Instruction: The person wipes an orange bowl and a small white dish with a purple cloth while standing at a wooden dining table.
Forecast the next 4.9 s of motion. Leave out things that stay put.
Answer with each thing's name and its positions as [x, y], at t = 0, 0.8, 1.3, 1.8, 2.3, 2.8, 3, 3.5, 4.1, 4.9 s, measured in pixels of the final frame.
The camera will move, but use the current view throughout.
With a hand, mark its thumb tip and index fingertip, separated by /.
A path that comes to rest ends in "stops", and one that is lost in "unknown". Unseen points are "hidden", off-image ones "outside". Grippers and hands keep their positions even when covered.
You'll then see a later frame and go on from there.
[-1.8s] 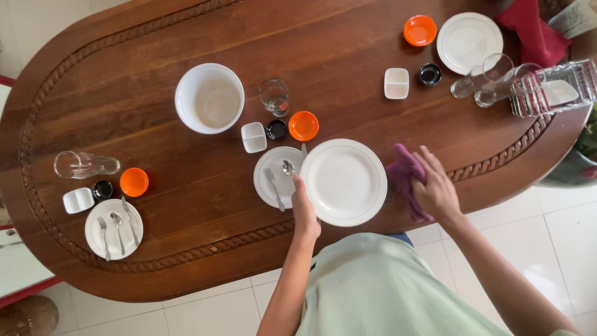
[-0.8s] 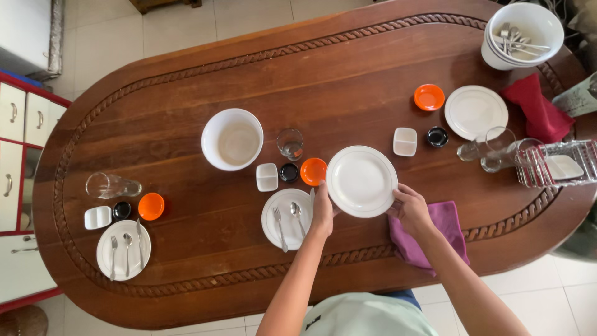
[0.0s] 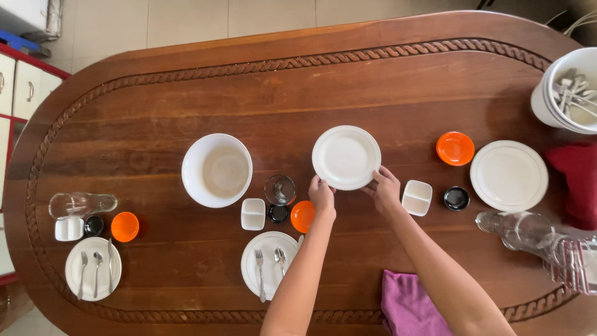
white dinner plate: [346, 158] [340, 88] stops
purple cloth: [410, 304] [410, 304] [410, 304] [410, 304] [410, 304] [410, 304] [418, 301] [420, 303] [419, 316] [405, 331]
left hand: [323, 179]/[328, 173] [330, 120]/[313, 113] [333, 115]/[314, 106] [357, 199]/[350, 184] [352, 288]/[354, 273] [371, 309]/[366, 296] [386, 304]/[370, 286] [412, 313]/[398, 298] [405, 314]/[402, 302] [388, 330]/[382, 310]
right hand: [376, 170]/[370, 164] [368, 107]/[367, 100] [362, 101]/[372, 93] [368, 181]/[364, 172] [399, 301]/[393, 287] [455, 328]/[456, 314] [457, 322]/[457, 309] [454, 325]/[445, 312] [448, 312]/[439, 302] outside

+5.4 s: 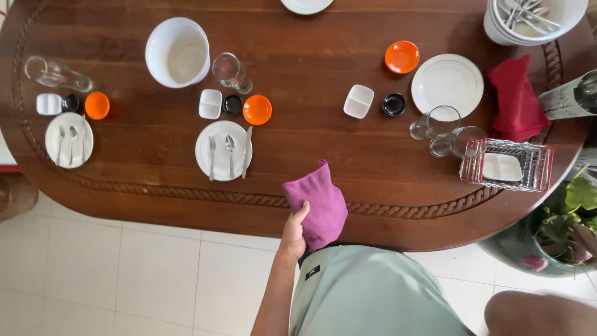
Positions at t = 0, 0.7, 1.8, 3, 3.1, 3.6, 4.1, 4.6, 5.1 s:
purple cloth: [317, 205] [327, 205] [331, 200] [331, 200] [331, 200] [331, 200] [324, 209] [328, 213] [308, 196]
small white divided dish: [358, 102] [358, 102] [353, 104] [337, 144] stops
small black bowl: [394, 105] [394, 105] [384, 106] [367, 150] stops
small orange bowl: [402, 57] [402, 57] [402, 57] [399, 58] [401, 57] [380, 117] [385, 183] [384, 186] [352, 213]
left hand: [306, 201]/[313, 197] [304, 194]/[303, 193] [359, 120]/[339, 86] [329, 185]/[307, 162] [327, 189]/[307, 165] [320, 180]/[291, 166] [305, 198]/[282, 195] [308, 213]/[316, 210] [304, 219]/[310, 207]
right hand: [457, 300]/[417, 276] [383, 179]/[374, 177] [381, 118]/[388, 95] [390, 84]/[408, 38] [393, 83]/[410, 42] [367, 142]/[388, 96] [372, 198]/[392, 165] [392, 189]/[403, 182] [371, 208]/[364, 206]

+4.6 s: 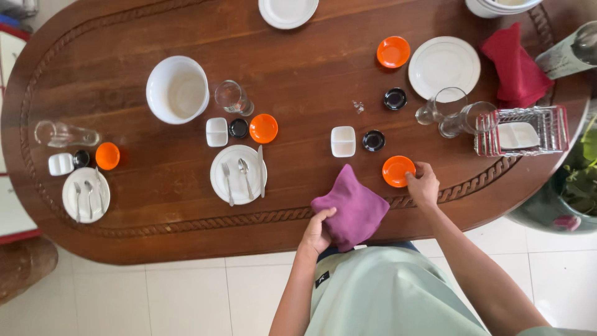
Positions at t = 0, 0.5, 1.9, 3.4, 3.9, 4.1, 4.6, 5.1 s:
purple cloth: [351, 208] [330, 194] [319, 190] [335, 187] [336, 188] [337, 191] [341, 194] [343, 200]
small orange bowl: [398, 171] [377, 200] [351, 209] [361, 203] [363, 205] [361, 200] [366, 194] [367, 194]
left hand: [332, 211]/[338, 208] [332, 216]/[334, 204] [345, 236]/[340, 199] [353, 229]/[352, 193] [351, 229]/[352, 193] [348, 228]/[345, 189] [356, 238]/[356, 200] [357, 241]/[359, 203]
right hand: [407, 172]/[416, 164] [394, 193]/[386, 192] [364, 191]/[339, 181] [373, 188]/[351, 177] [373, 192]/[353, 179] [377, 189]/[357, 172] stops

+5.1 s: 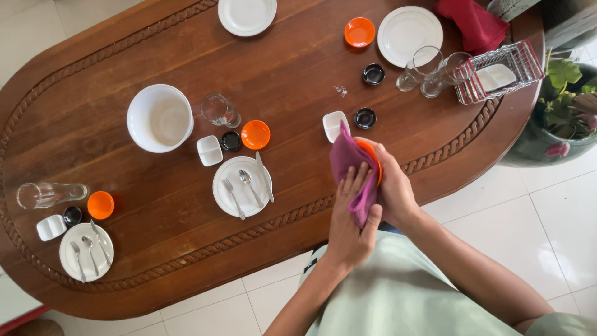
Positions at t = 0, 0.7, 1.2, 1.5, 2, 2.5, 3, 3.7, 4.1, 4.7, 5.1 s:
purple cloth: [352, 171] [342, 161] [346, 156] [356, 158] [360, 163] [350, 182] [344, 217] [322, 185] [333, 184] [335, 216] [338, 181]
small orange bowl: [372, 161] [377, 168] [384, 169] [390, 156] [389, 155] [363, 166] [344, 178] [358, 200] [358, 199] [352, 195] [363, 178]
left hand: [379, 204]/[369, 169] [373, 202]/[360, 167] [380, 198]/[369, 162] [392, 211]/[387, 172] [392, 213]/[386, 173] [352, 194]/[345, 162] [316, 186]/[336, 176] [314, 190]/[328, 178] [337, 194]/[340, 171] [337, 188]/[344, 172] [335, 190]/[345, 175]
right hand: [383, 147]/[357, 139] [394, 146]/[360, 141] [395, 147]/[364, 147] [397, 140]/[366, 140] [398, 141]/[366, 139] [382, 156]/[357, 140] [343, 203]/[355, 151] [356, 228]/[353, 170] [353, 226]/[352, 162] [352, 226]/[354, 163] [354, 211]/[363, 152]

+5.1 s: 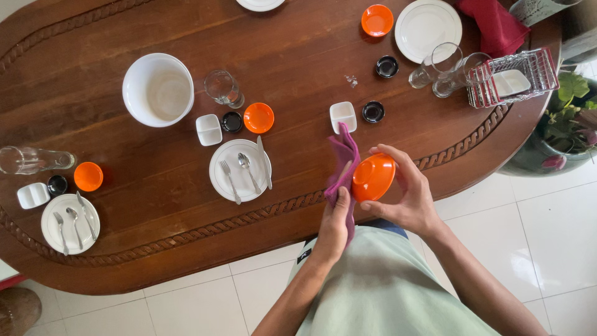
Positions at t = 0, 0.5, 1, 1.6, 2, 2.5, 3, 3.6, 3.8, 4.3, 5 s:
purple cloth: [343, 177] [345, 200] [348, 167] [356, 164] [354, 165] [352, 183] [344, 180] [341, 195] [338, 204] [337, 213] [331, 172]
small orange bowl: [372, 177] [362, 186] [371, 174] [378, 169] [367, 197] [371, 184] [364, 189] [363, 175] [366, 179] [359, 179] [360, 191]
left hand: [341, 187]/[351, 172] [335, 178]/[354, 164] [363, 203]/[361, 167] [373, 213]/[365, 173] [346, 191]/[357, 165] [346, 191]/[356, 165] [340, 187]/[353, 164] [328, 187]/[346, 163] [323, 184]/[347, 174] [323, 180]/[344, 175] [357, 207]/[350, 169]
right hand: [360, 210]/[374, 150] [355, 213]/[373, 149] [361, 199]/[365, 152] [384, 169]/[361, 159] [381, 206]/[356, 168] [374, 202]/[368, 159] [376, 206]/[364, 167] [351, 205]/[366, 146] [353, 209]/[365, 148] [347, 205]/[361, 147] [357, 184]/[352, 159]

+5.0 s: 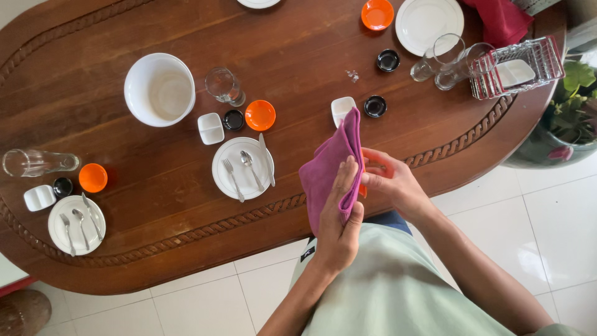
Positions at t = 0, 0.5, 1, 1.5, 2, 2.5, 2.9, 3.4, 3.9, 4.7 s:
purple cloth: [332, 168] [343, 176] [347, 222] [341, 225] [331, 189] [340, 167] [331, 156] [331, 163] [358, 145] [368, 191]
small orange bowl: [362, 187] [351, 181] [347, 191] [344, 193] [370, 175] [359, 159] [369, 165] [361, 168] [382, 153] [364, 156]
left hand: [359, 202]/[351, 164] [353, 190]/[341, 160] [316, 185]/[337, 174] [303, 184]/[329, 171] [320, 188]/[329, 177] [361, 198]/[357, 173] [370, 188]/[355, 155] [360, 172]/[343, 142] [384, 182]/[368, 155] [350, 171]/[353, 160]
right hand: [359, 179]/[353, 154] [359, 184]/[351, 165] [372, 175]/[355, 170] [366, 180]/[356, 182] [398, 165]/[374, 163] [373, 160]/[353, 145] [382, 155]/[357, 144] [369, 157]/[340, 157] [397, 128]/[360, 137] [373, 166]/[357, 137]

